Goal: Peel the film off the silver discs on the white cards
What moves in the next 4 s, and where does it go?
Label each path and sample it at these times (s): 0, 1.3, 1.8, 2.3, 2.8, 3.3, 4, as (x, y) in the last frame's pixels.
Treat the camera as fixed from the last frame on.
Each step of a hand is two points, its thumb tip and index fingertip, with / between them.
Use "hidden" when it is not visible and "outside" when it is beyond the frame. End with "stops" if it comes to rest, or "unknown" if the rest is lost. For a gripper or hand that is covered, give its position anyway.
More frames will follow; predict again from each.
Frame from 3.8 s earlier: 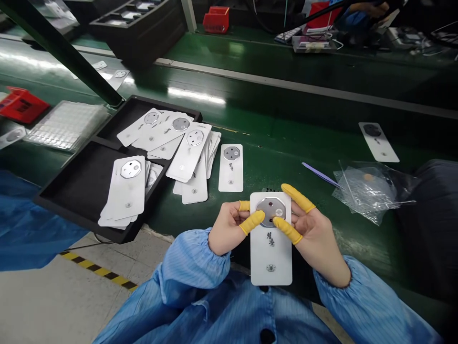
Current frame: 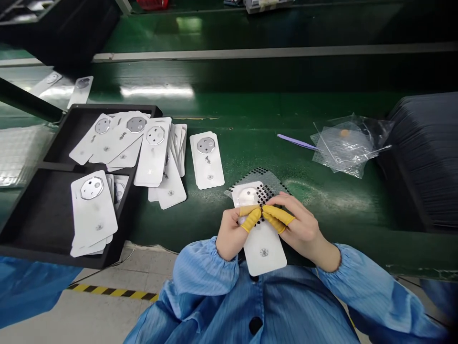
white card with silver disc: (258, 229) (242, 220) (241, 216) (237, 209) (203, 221) (250, 226) (207, 215)
clear sheet of black dot stickers: (260, 192) (243, 186) (243, 186) (243, 186) (252, 193) (250, 188) (252, 200)
left hand: (266, 213)/(269, 211) (253, 230)/(241, 196) (252, 233)/(238, 192) (251, 227)/(239, 194) (211, 212)/(211, 204) (256, 213)/(258, 204) (221, 217)/(203, 188)
right hand: (272, 219)/(263, 212) (262, 223)/(247, 214) (260, 236)/(252, 221) (256, 230)/(244, 209) (269, 206)/(262, 197) (266, 213)/(255, 204) (264, 204)/(257, 199)

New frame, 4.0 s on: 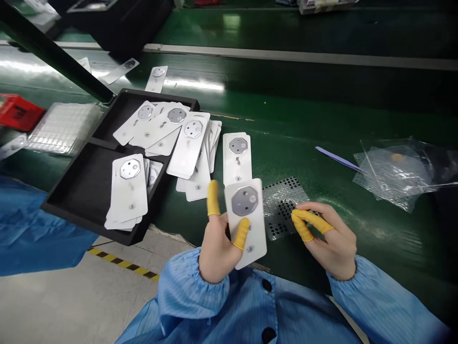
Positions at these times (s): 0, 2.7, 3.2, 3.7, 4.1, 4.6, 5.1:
white card with silver disc: (238, 158) hidden (231, 163) (213, 153) (197, 150) (196, 147) hidden
white card with silver disc: (246, 223) (246, 161) (193, 162) (194, 149) hidden hidden hidden
stack of white cards: (195, 155) (195, 155) (195, 155) (195, 155) (195, 165) (195, 162) (207, 163)
left hand: (251, 225)/(236, 191) (240, 133)/(238, 131) (189, 134)/(184, 121) (191, 128)/(185, 122) (192, 138)/(185, 130) unknown
right hand: (296, 220)/(293, 214) (236, 137)/(237, 132) (230, 164)/(225, 137) (224, 126)/(224, 122) (204, 120)/(207, 112) (198, 115)/(200, 115) (214, 120)/(213, 121)

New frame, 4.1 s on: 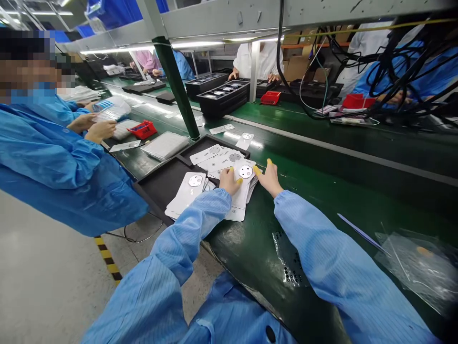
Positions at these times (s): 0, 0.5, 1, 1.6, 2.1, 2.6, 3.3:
stack of white cards: (238, 193) (236, 191) (246, 194) (248, 195) (375, 193) hidden outside
right hand: (253, 167)/(255, 162) (249, 162)/(249, 162) (260, 169)/(258, 169) (252, 204)/(258, 180) (293, 180)/(299, 163) unknown

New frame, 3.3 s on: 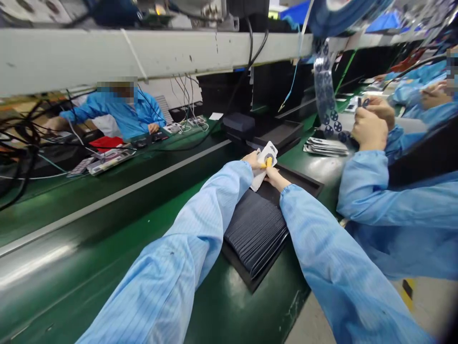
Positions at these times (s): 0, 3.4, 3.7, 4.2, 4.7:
stack of white cards: (264, 165) (169, 220) hidden hidden hidden
left hand: (263, 163)/(260, 160) outside outside outside outside
right hand: (259, 165)/(260, 166) (113, 339)/(114, 312) outside outside outside

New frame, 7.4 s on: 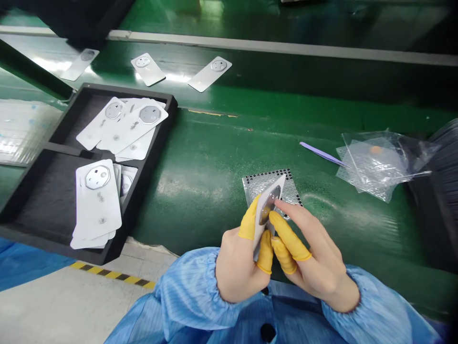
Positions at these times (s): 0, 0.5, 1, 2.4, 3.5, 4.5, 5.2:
white card with silver disc: (267, 212) (259, 214) (260, 220) (263, 232) (260, 236) (265, 240) (256, 232)
left hand: (269, 241)/(274, 198) (269, 236)/(251, 193) (274, 242)/(256, 200) (272, 219)/(267, 202) (275, 234)/(269, 214) (282, 247)/(271, 215) (260, 224)/(259, 206)
right hand: (277, 243)/(272, 219) (272, 244)/(260, 220) (275, 249)/(267, 221) (282, 236)/(298, 210) (279, 230)/(291, 198) (283, 224)/(280, 209) (275, 221)/(274, 203)

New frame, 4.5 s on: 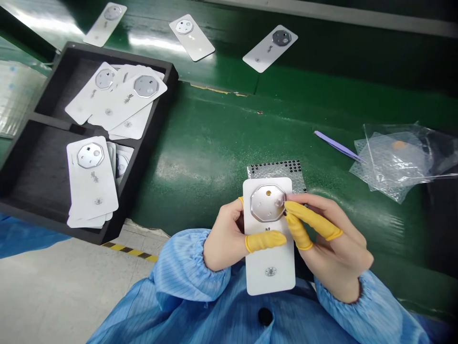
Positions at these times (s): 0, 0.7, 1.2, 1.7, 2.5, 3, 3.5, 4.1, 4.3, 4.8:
white card with silver disc: (269, 236) (259, 226) (261, 229) (261, 224) (263, 229) (265, 226) (263, 224) (264, 223) (260, 222) (266, 225)
left hand: (288, 246)/(278, 210) (264, 218)/(265, 199) (261, 233)/(251, 191) (266, 226)/(236, 178) (258, 224)/(237, 177) (256, 213)/(239, 175) (257, 225)/(239, 182) (259, 233)/(240, 183) (258, 227)/(236, 180) (263, 229)/(239, 177)
right hand: (289, 220)/(290, 205) (282, 216)/(284, 199) (286, 239)/(272, 226) (283, 225)/(283, 197) (270, 229)/(265, 216) (271, 214)/(268, 208) (278, 228)/(268, 224) (285, 240)/(270, 225) (280, 238)/(267, 221) (288, 236)/(273, 225)

